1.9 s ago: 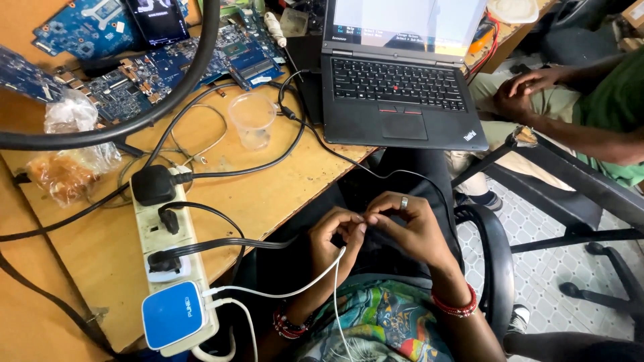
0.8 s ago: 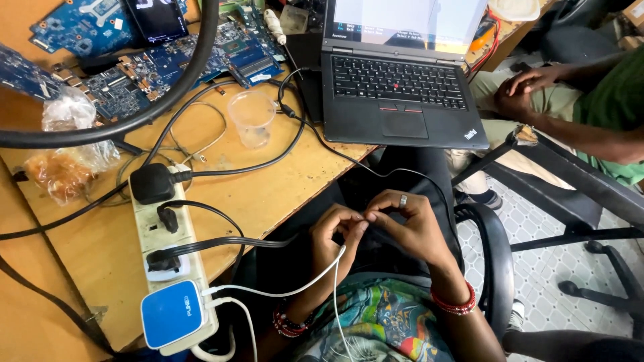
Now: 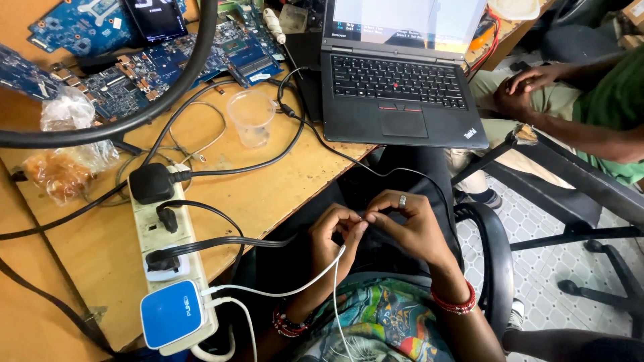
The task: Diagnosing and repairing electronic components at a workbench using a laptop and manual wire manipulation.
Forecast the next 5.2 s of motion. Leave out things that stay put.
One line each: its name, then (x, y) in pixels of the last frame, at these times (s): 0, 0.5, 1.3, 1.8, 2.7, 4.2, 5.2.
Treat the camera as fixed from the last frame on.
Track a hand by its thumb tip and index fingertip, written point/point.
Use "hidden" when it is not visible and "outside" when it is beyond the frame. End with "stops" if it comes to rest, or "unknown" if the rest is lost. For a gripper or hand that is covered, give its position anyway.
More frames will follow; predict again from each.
left hand: (363, 220)/(359, 221) (364, 220)/(357, 224) (353, 217)/(358, 217) (351, 218)/(355, 218) (347, 215)/(348, 214) (358, 216)/(360, 219) (360, 216)/(360, 219)

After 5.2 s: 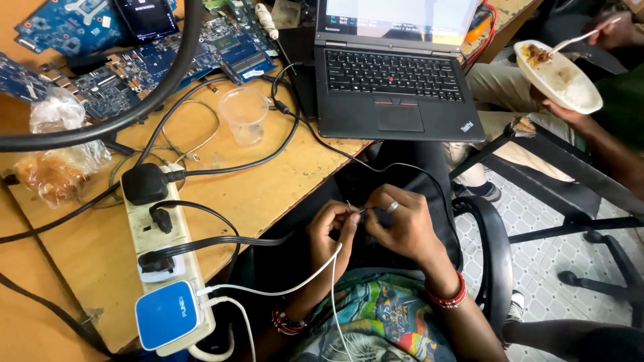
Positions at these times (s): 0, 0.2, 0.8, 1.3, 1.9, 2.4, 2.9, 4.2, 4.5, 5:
left hand: (356, 213)/(356, 216) (357, 215)/(357, 221) (357, 216)/(356, 222) (352, 213)/(352, 220) (353, 215)/(352, 221) (355, 214)/(354, 222) (355, 217)/(355, 224) (357, 221)/(354, 228) (352, 220)/(350, 231) (344, 216)/(346, 226)
right hand: (365, 207)/(367, 210) (365, 208)/(369, 213) (367, 209)/(368, 217) (364, 208)/(363, 210) (363, 210)/(362, 210) (363, 209)/(364, 212) (374, 206)/(377, 211) (411, 175)/(407, 179) (398, 89)/(393, 63) (357, 75)/(349, 62)

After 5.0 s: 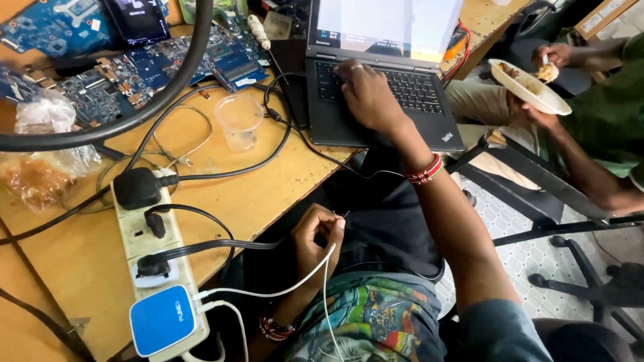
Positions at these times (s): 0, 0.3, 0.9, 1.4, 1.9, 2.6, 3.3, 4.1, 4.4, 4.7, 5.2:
left hand: (339, 218)/(341, 228) (340, 218)/(341, 228) (344, 217)/(344, 228) (344, 219)/(345, 229) (344, 218)/(345, 228) (349, 220)/(349, 230) (344, 227)/(346, 242) (346, 223)/(347, 234) (349, 222)/(344, 234) stops
right hand: (348, 86)/(340, 73) (397, 76)/(385, 48) (427, 81)/(417, 60) (389, 86)/(376, 57) (389, 92)/(366, 58) (403, 102)/(388, 78) (431, 97)/(424, 84) (415, 99)/(403, 63) (415, 98)/(406, 58) (421, 98)/(414, 58) (416, 99)/(408, 57)

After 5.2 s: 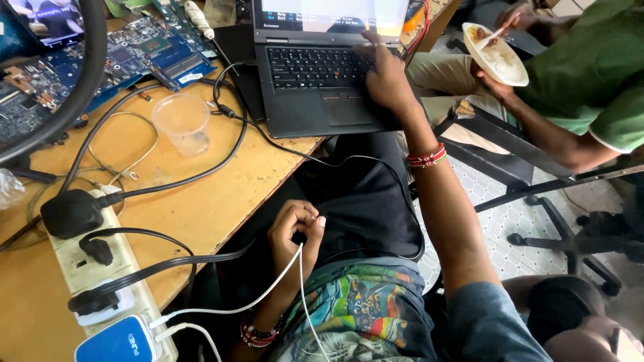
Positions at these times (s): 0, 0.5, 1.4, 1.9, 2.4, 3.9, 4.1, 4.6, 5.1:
left hand: (321, 216)/(314, 232) (320, 215)/(314, 230) (324, 216)/(316, 229) (323, 212)/(324, 216) (318, 212)/(319, 216) (315, 212)/(310, 191) (314, 214)/(314, 188) (321, 215)/(308, 184) (328, 219)/(317, 192)
right hand: (378, 77)/(364, 33) (392, 82)/(376, 45) (411, 95)/(403, 56) (336, 180)/(327, 170) (327, 213)/(323, 209) (324, 204)/(324, 204) (323, 208)/(322, 208) (324, 209)/(323, 211) (326, 205)/(326, 206)

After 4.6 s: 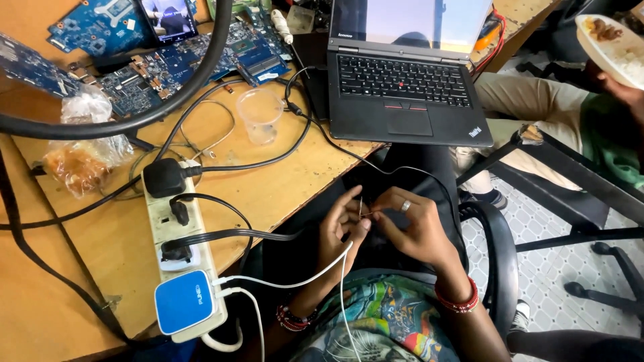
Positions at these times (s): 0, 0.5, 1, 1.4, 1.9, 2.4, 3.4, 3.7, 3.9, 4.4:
left hand: (368, 219)/(359, 188) (374, 224)/(368, 197) (375, 224)/(369, 199) (375, 223)/(369, 198) (370, 220)/(365, 197) stops

